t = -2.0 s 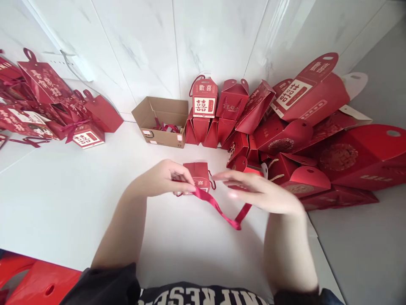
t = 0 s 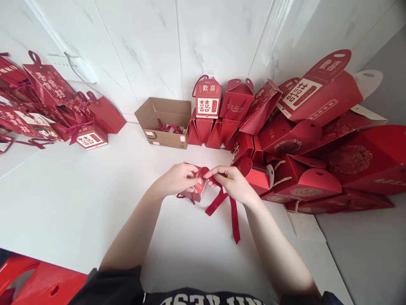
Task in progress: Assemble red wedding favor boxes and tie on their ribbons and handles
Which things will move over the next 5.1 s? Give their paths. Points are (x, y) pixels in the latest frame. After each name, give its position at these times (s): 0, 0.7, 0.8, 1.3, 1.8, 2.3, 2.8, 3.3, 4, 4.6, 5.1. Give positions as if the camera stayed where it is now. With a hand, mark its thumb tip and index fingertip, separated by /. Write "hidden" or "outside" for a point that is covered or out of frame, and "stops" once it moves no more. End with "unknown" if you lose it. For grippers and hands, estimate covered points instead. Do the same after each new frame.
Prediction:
left hand: (202, 185)/(206, 183) (203, 184)/(207, 177) (203, 184)/(207, 178) (204, 185)/(209, 179) (203, 184)/(208, 179) (206, 174)/(206, 180) (195, 170)/(196, 174) (204, 176)/(210, 180) (207, 176)/(205, 181) (203, 172)/(205, 172) (207, 174)/(207, 180)
right hand: (213, 175)/(205, 177) (208, 174)/(208, 181) (208, 176)/(207, 184) (210, 174)/(209, 186) (213, 171)/(211, 184) (208, 175)/(206, 184) (209, 175)/(207, 184) (209, 172)/(207, 181) (210, 172)/(206, 180) (210, 173)/(212, 171) (211, 175)/(208, 166)

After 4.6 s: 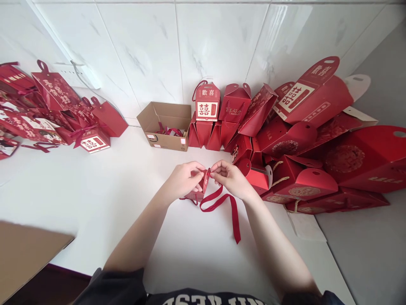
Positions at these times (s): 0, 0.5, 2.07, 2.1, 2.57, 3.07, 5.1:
small bunch of red ribbons: hidden hidden (123, 192) (123, 192) (159, 157) (166, 125) hidden
left hand: (203, 173)/(206, 173) (207, 175)/(208, 181) (131, 194)/(102, 189) (132, 193)/(110, 187) (153, 152)/(156, 153) (168, 122)/(160, 106) unknown
right hand: (211, 174)/(213, 172) (211, 176)/(208, 168) (210, 179)/(207, 176) stops

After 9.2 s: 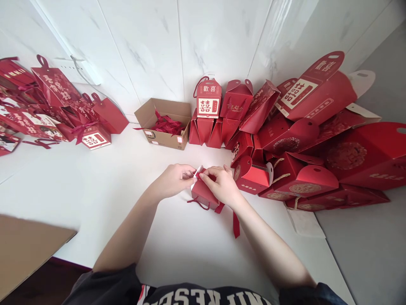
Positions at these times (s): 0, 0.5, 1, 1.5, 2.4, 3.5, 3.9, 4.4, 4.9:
small red favor box with cord handles: (205, 191) (207, 189) (208, 188) (202, 186) (200, 202) (205, 211) (210, 214) (207, 205) (205, 204)
long red satin ribbon: (220, 207) (222, 200) (192, 173) (178, 173) (204, 187) (220, 174) (223, 168) (217, 166) (214, 162)
left hand: (198, 179)/(200, 181) (191, 166)/(190, 171) (140, 146)/(143, 145) (116, 142)/(121, 140) (193, 137)/(197, 141) (217, 140)/(222, 145) (235, 187)/(220, 151) (215, 191)/(219, 176) (211, 192)/(212, 189)
right hand: (203, 174)/(203, 183) (206, 169)/(205, 177) (230, 177)/(232, 188) (224, 169)/(220, 169) (238, 176)/(233, 168) (221, 153)/(229, 152) (223, 146)/(226, 127) (223, 138)/(227, 123) (221, 129)/(224, 113)

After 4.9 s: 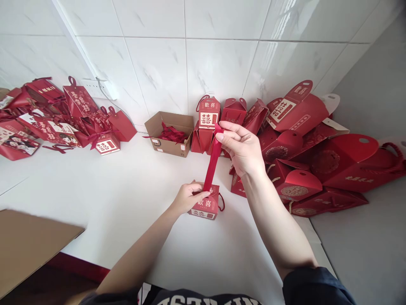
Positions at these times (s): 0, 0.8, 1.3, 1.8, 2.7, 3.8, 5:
small red favor box with cord handles: (205, 201) (207, 204) (203, 190) (204, 194) (215, 191) stops
long red satin ribbon: (213, 163) (216, 164) (218, 162) (229, 176) (233, 204) stops
large tangled bundle of red ribbons: hidden hidden hidden (125, 77) (125, 77) (166, 133) (167, 131)
left hand: (211, 193)/(212, 191) (211, 200)/(211, 200) (206, 186)/(204, 189) (208, 190)/(205, 192) (218, 184)/(221, 184) (172, 158)/(166, 155) (158, 145)/(156, 138)
right hand: (218, 136)/(221, 124) (222, 138)/(226, 125) (227, 149)/(231, 135) (249, 164)/(254, 159) (224, 187)/(220, 183) (224, 179)/(227, 186) (224, 180)/(225, 186)

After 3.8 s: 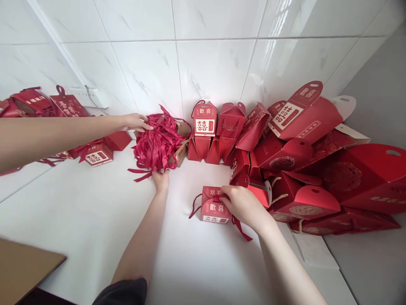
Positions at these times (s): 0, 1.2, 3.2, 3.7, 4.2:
long red satin ribbon: (235, 220) (235, 221) (237, 225) (238, 226) (239, 229)
left hand: (168, 168)/(161, 164) (152, 155)/(149, 147) unknown

